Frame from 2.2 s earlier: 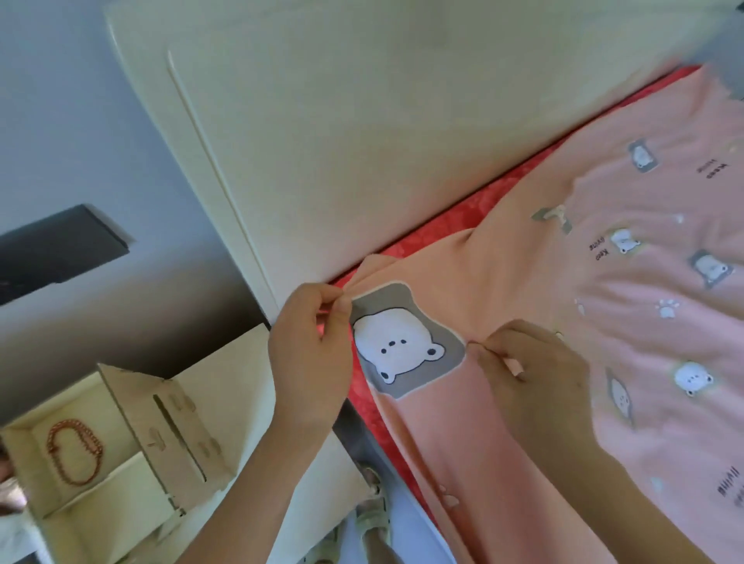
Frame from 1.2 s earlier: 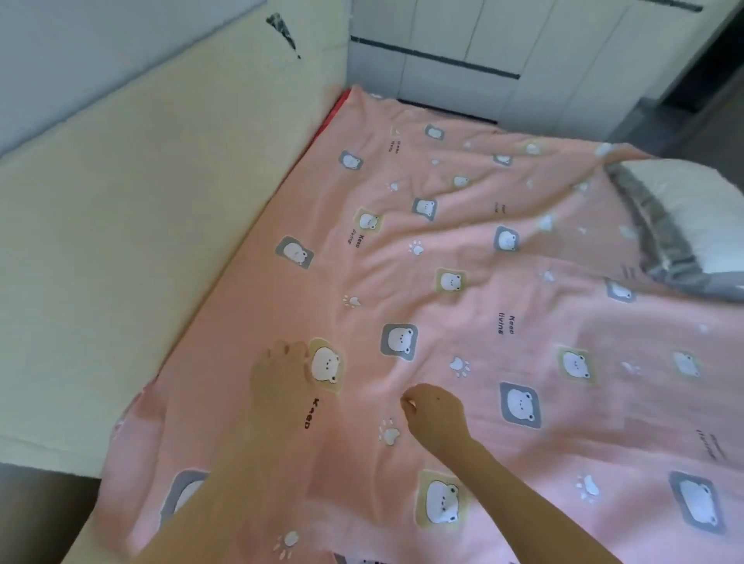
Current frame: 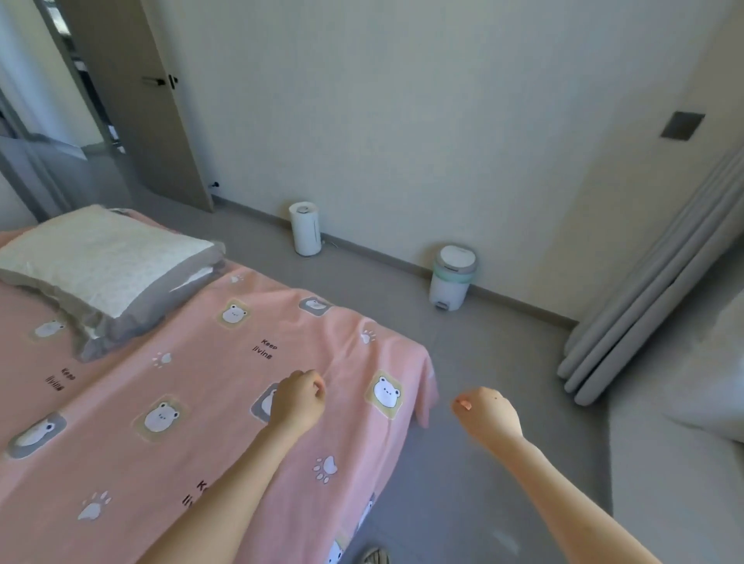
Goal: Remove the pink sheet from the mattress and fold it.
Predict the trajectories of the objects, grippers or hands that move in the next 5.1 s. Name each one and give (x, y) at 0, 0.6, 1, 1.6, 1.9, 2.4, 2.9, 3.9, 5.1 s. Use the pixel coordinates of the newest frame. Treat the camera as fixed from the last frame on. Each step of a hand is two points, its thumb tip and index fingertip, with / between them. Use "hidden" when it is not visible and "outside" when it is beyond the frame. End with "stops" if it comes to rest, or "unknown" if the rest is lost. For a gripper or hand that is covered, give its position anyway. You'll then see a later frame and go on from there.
pink bear-print sheet: (163, 419) (163, 419) (163, 419) (268, 415) (286, 403) (330, 322) (268, 303) (230, 331) (153, 318)
left hand: (316, 388)/(323, 389) (414, 325)/(406, 324) (410, 330)/(396, 329) (411, 341)/(405, 341) (409, 341)/(402, 343) (466, 260)/(453, 271) (405, 226)/(403, 236) (370, 262)/(370, 267) (255, 222)/(245, 224)
right hand: (467, 407)/(470, 417) (493, 344)/(489, 347) (465, 353)/(463, 354) (433, 388)/(428, 384) (444, 370)/(446, 367) (452, 266)/(449, 262) (429, 229)/(433, 223) (391, 185)/(387, 190) (291, 150)/(299, 150)

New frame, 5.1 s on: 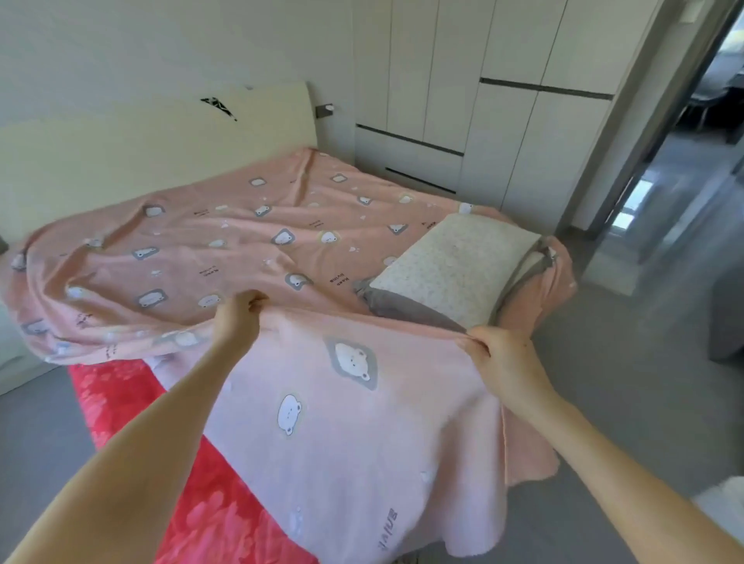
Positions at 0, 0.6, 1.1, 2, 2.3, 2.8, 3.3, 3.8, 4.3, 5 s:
pink bear-print sheet: (267, 285) (407, 230) (457, 217) (333, 263) stops
floral pillow with gray trim: (453, 267) (453, 267) (453, 267) (453, 267) (464, 274) (482, 210) (527, 87) (471, 126) (374, 274) (323, 341)
left hand: (253, 307)/(266, 302) (414, 185)/(419, 188) (472, 189)/(474, 194) (454, 229)/(440, 230) (449, 221)/(432, 229) (474, 162)/(459, 169) (504, 49)/(489, 63) (443, 61)/(423, 79) (282, 236)/(278, 269) (265, 294)/(248, 293)
right hand: (463, 341)/(466, 356) (549, 253)/(559, 266) (585, 242)/(596, 241) (511, 230)/(526, 240) (495, 232)/(519, 241) (521, 181)/(529, 180) (562, 58)/(570, 51) (478, 83)/(468, 83) (349, 215)/(339, 214) (365, 265)/(352, 269)

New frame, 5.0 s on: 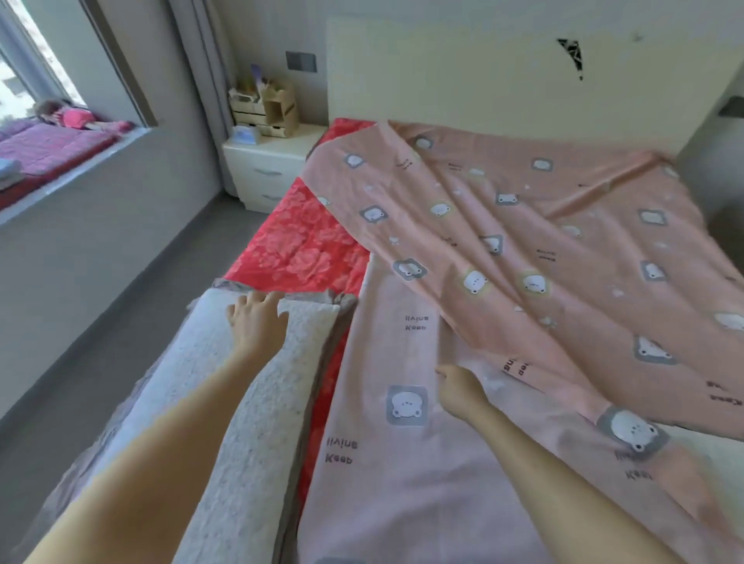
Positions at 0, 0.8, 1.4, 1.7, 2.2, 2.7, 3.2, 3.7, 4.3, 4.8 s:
floral pillow with gray trim: (227, 436) hidden hidden hidden hidden outside hidden hidden hidden hidden
floral pillow with gray trim: (711, 471) (711, 471) (741, 541) outside outside outside (373, 412) (176, 432) (383, 361) hidden
left hand: (284, 312)/(278, 296) outside outside/(712, 439) outside outside outside (311, 290)/(259, 283) (145, 346)/(111, 323) (561, 432)/(565, 406) outside
right hand: (448, 384)/(438, 368) outside outside outside outside outside (484, 301)/(543, 284) (291, 332)/(305, 296) outside outside

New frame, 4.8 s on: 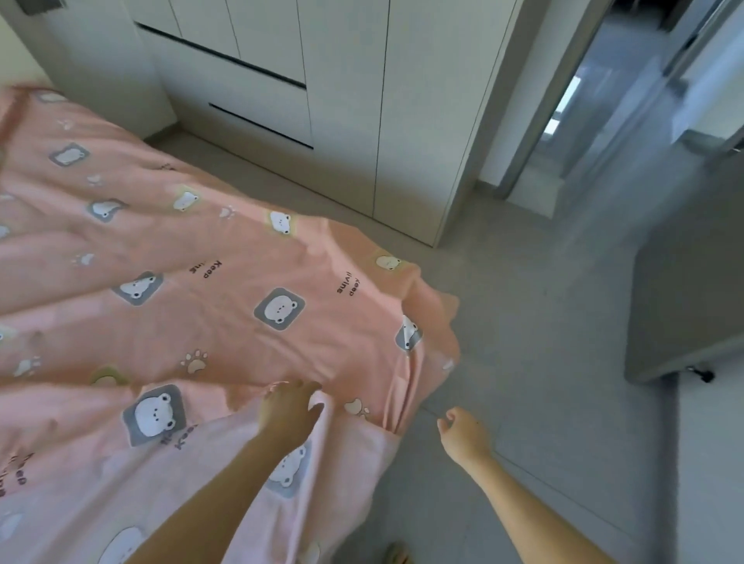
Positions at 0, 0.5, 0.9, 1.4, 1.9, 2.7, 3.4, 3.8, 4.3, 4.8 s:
pink bear-print sheet: (186, 337) (186, 337) (373, 279) (395, 293) (329, 286) (291, 344) (370, 322) (399, 312) (346, 284) (320, 269)
left hand: (321, 399)/(321, 380) (396, 286)/(387, 281) (419, 282)/(412, 284) (432, 264)/(429, 263) (372, 321)/(360, 329) (306, 396)/(308, 392) (373, 257)/(368, 259) (419, 258)/(420, 254) (346, 260)/(342, 254) (295, 252)/(293, 255)
right hand: (443, 418)/(441, 430) (462, 322)/(457, 334) (464, 313)/(464, 313) (476, 317)/(472, 320) (405, 357)/(404, 364) (374, 406)/(380, 413) (475, 330)/(489, 345) (503, 317)/(503, 312) (439, 282)/(437, 278) (441, 288)/(442, 292)

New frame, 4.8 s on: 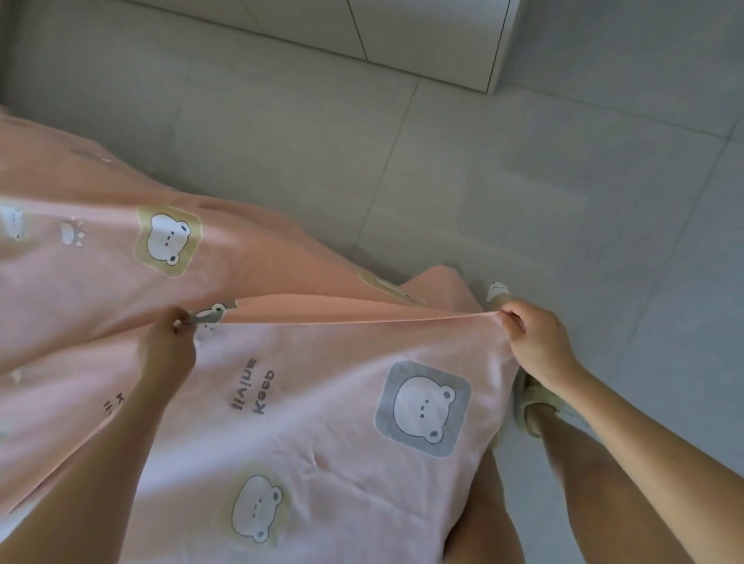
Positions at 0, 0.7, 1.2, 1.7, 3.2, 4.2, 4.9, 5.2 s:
pink bear-print sheet: (232, 372) (356, 337) (395, 322) (388, 315) (149, 397) stops
left hand: (187, 322)/(191, 320) (359, 243)/(370, 224) (403, 255)/(405, 263) (406, 237)/(397, 234) outside outside outside outside
right hand: (500, 314)/(502, 327) (529, 314)/(507, 305) (569, 341)/(567, 339) (555, 282)/(538, 280) outside outside outside outside

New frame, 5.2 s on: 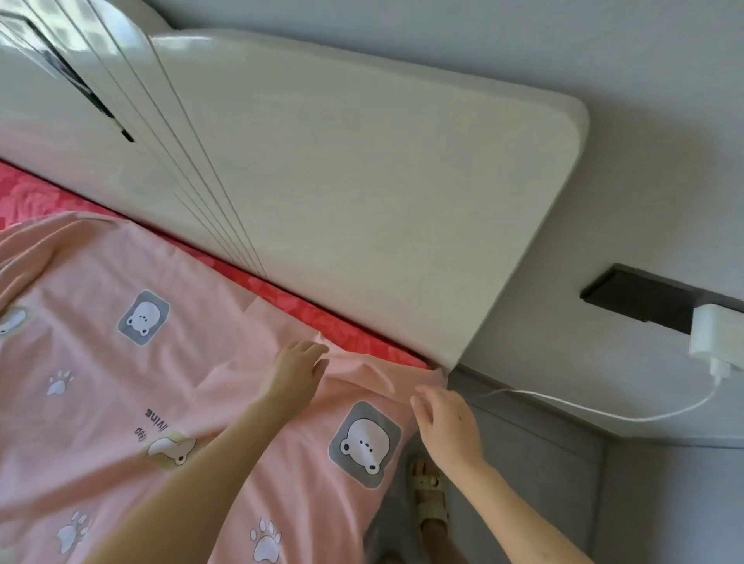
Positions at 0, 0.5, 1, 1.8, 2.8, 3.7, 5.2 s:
pink bear-print sheet: (174, 407) (207, 403) (209, 403) (263, 386) (89, 431) (80, 354) outside
left hand: (318, 364)/(319, 363) (300, 418)/(312, 411) (294, 424)/(309, 396) (266, 279)/(271, 275) (89, 374)/(81, 353) (133, 367)/(100, 360) outside
right hand: (416, 392)/(416, 390) (385, 429)/(384, 432) (375, 450)/(386, 429) (463, 389)/(463, 399) (217, 293)/(225, 292) (136, 212)/(142, 209) (5, 503)/outside

